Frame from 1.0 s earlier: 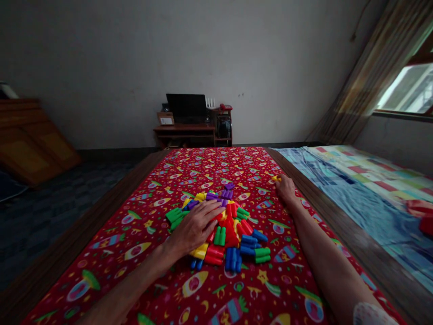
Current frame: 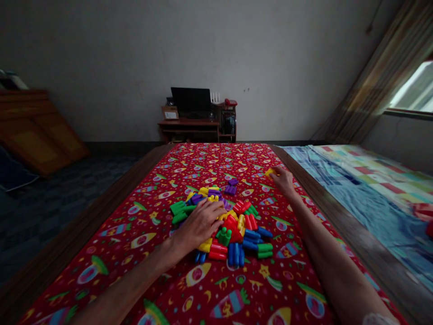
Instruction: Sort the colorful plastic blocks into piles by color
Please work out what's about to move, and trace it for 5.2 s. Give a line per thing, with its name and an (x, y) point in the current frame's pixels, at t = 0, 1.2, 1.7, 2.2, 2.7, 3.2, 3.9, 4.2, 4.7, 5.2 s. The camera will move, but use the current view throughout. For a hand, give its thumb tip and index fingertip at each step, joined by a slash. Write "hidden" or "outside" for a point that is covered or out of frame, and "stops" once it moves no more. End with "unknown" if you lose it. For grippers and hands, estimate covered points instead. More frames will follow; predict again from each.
yellow plastic block: (269, 172) (281, 181) (281, 181) (281, 181) (281, 181) (281, 181) (281, 181) (281, 181) hidden hidden
yellow plastic block: hidden (213, 196) (270, 172) (276, 182) (276, 182) (276, 182) (276, 182) (276, 182) hidden hidden
yellow plastic block: hidden hidden (212, 201) (217, 197) (272, 170) (268, 174) stops
yellow plastic block: hidden hidden hidden hidden (204, 191) (206, 190) (209, 189) (223, 186) (268, 172) (277, 178)
left hand: (221, 219)/(227, 215) (209, 195)/(214, 190) (208, 204)/(213, 198) (213, 201)/(214, 191) (203, 191)/(207, 186) (204, 190)/(203, 190) (208, 190)/(210, 182) (214, 188)/(216, 184) (196, 193)/(197, 195) (203, 198)/(204, 197)
right hand: (271, 174)/(268, 170) (217, 203)/(212, 195) (271, 175)/(272, 178) (221, 201)/(221, 204) (275, 172)/(276, 174) (242, 179)/(241, 184) (228, 187)/(225, 191) (227, 189)/(224, 184) (267, 171)/(266, 166) (229, 197)/(218, 194)

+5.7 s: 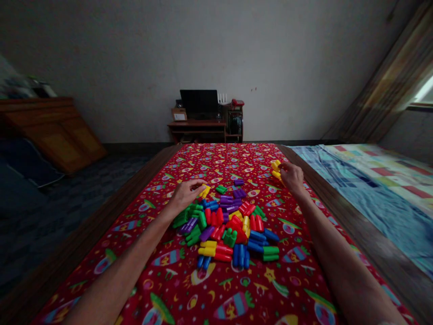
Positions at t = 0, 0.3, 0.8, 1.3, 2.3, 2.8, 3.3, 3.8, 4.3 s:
yellow plastic block: (204, 191) (212, 187) (238, 178) (280, 170) hidden hidden hidden hidden hidden
yellow plastic block: (235, 215) (235, 215) (235, 215) (249, 198) (271, 167) (280, 169) hidden hidden hidden
yellow plastic block: (208, 248) (208, 248) (208, 248) (208, 248) (208, 248) (207, 246) (207, 245) (241, 181) (275, 172)
left hand: (207, 187)/(207, 185) (211, 185)/(211, 182) (228, 197)/(227, 190) (232, 213)/(238, 209) (218, 225)/(216, 223) (219, 248)/(217, 250) (204, 238)/(214, 237) (229, 204)/(231, 190) (242, 227)/(245, 223)
right hand: (282, 170)/(278, 167) (281, 169)/(277, 169) (244, 179)/(240, 179) (288, 167)/(286, 166) (272, 167)/(270, 165) (260, 174)/(255, 176) (229, 208)/(227, 212) (244, 185)/(240, 176) (281, 168)/(280, 161)

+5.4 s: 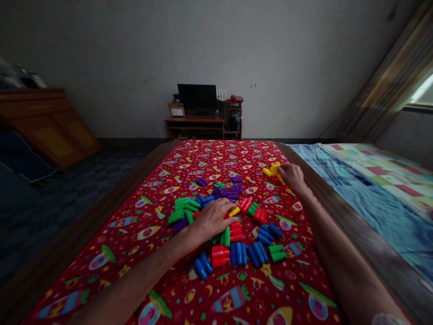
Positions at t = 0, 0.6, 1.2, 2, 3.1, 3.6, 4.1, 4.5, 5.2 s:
yellow plastic block: (234, 212) (238, 182) (268, 171) hidden hidden hidden hidden hidden hidden
purple plastic block: (236, 180) (236, 180) (236, 180) (236, 180) (236, 180) (236, 180) (230, 190) (225, 190) (251, 175)
purple plastic block: hidden hidden (237, 188) (237, 188) (237, 188) (237, 188) hidden hidden (227, 197)
left hand: (235, 218)/(236, 209) (225, 191)/(222, 190) (222, 194)/(228, 195) (220, 196)/(227, 198) (221, 197)/(228, 199) (212, 189)/(217, 191) (199, 188)/(200, 181) (202, 192)/(207, 191) (198, 190)/(202, 193)
right hand: (280, 168)/(279, 171) (241, 185)/(238, 183) (264, 172)/(264, 163) (273, 167)/(274, 165) (272, 175)/(275, 162) (261, 173)/(259, 168) (231, 196)/(224, 186) (227, 194)/(220, 189) (227, 206)/(223, 202)

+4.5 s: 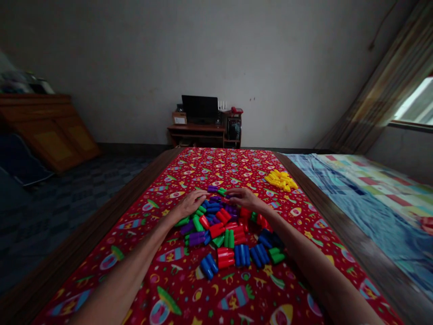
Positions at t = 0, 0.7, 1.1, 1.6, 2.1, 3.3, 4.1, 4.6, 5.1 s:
purple plastic block: (229, 195) (253, 182) (253, 182) (253, 182) hidden hidden hidden hidden hidden
purple plastic block: hidden (230, 202) (248, 183) (249, 184) hidden hidden hidden hidden hidden
purple plastic block: hidden hidden hidden hidden (234, 186) (245, 185) hidden hidden hidden
purple plastic block: (212, 189) (212, 189) (212, 189) (212, 189) (212, 189) (212, 189) (215, 187) (247, 184) (251, 188)
left hand: (206, 197)/(210, 196) (203, 195)/(206, 198) (203, 195)/(206, 199) (203, 195)/(206, 198) (202, 195)/(206, 198) (202, 195)/(205, 198) (219, 191)/(218, 188) (215, 211)/(216, 208) (211, 212)/(218, 210)
right hand: (230, 199)/(223, 194) (230, 210)/(226, 206) (251, 182)/(247, 180) (213, 205)/(207, 205) (238, 183)/(233, 183) (243, 189)/(241, 180) (236, 186)/(232, 181) (248, 182)/(245, 183) (236, 212)/(227, 210)

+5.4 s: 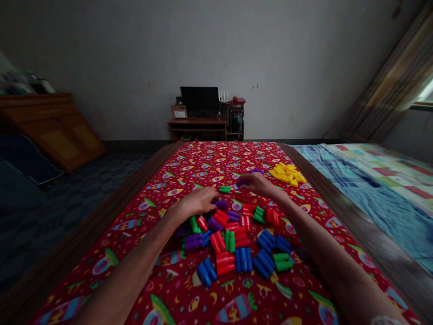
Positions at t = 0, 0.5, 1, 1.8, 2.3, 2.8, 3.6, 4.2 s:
purple plastic block: (242, 187) (248, 185) (253, 182) (253, 182) (253, 182) (253, 182) (252, 179) (248, 175)
purple plastic block: (221, 205) (227, 182) (262, 165) hidden hidden (257, 159) (256, 171) (251, 169)
left hand: (214, 206)/(216, 204) (226, 188)/(225, 183) (233, 199)/(236, 198) (202, 183)/(206, 183) (197, 185)/(201, 185) stops
right hand: (241, 188)/(235, 184) (233, 181)/(229, 179) (267, 168)/(266, 174) (261, 156)/(261, 153) (257, 161)/(257, 159) (256, 159)/(254, 160) (252, 184)/(256, 168) (246, 180)/(250, 164)

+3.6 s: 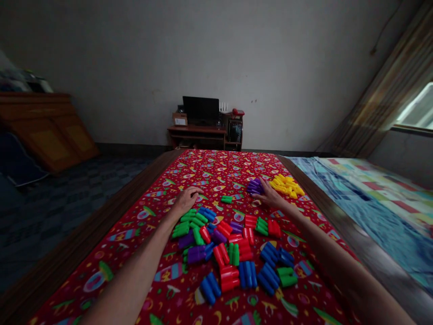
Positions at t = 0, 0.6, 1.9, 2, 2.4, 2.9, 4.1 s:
purple plastic block: (236, 228) (236, 228) (228, 214) (227, 213) (249, 183) (254, 180) hidden
purple plastic block: (196, 255) (196, 255) hidden hidden hidden (218, 210) (255, 185)
purple plastic block: (219, 237) (219, 237) (219, 237) (219, 237) (219, 237) (219, 237) (209, 220)
left hand: (197, 194)/(203, 195) (197, 195)/(203, 195) (213, 233)/(210, 231) (205, 239)/(203, 236) (190, 251)/(200, 240) (219, 204)/(214, 197) (206, 224)/(208, 221)
right hand: (253, 195)/(256, 179) (247, 191)/(251, 175) (235, 214)/(229, 210) (232, 216)/(227, 215) (251, 191)/(250, 183) (245, 190)/(243, 186) (218, 210)/(213, 208)

